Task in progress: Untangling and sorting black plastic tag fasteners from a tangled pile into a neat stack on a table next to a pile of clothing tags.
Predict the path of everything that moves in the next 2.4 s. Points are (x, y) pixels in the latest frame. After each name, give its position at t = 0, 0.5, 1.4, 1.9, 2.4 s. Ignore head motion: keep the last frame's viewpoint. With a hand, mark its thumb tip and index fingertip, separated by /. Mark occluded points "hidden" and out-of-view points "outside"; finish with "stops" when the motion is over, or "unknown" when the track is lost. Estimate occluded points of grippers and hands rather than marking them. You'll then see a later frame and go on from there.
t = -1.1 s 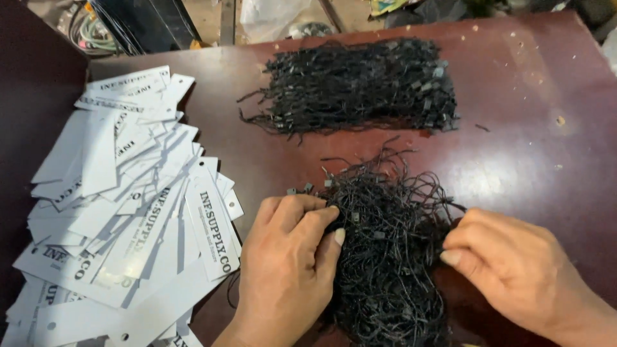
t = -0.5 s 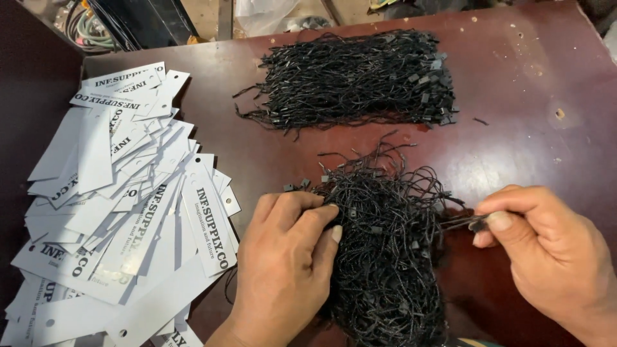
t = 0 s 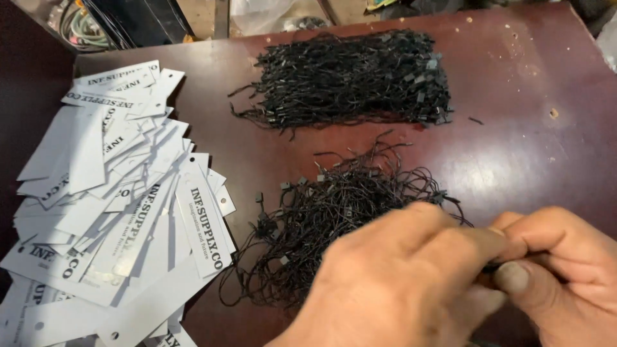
black string tag fastener: (490, 267) (445, 270) (425, 253) (450, 266) (456, 277)
left hand: (486, 281)/(491, 220) (423, 267)/(416, 271) (443, 264)/(421, 252) (436, 274)/(422, 282) (452, 285)/(444, 300)
right hand: (507, 269)/(495, 261) (462, 254)/(470, 282) (453, 252)/(425, 254) (464, 269)/(452, 250) (472, 299)/(456, 283)

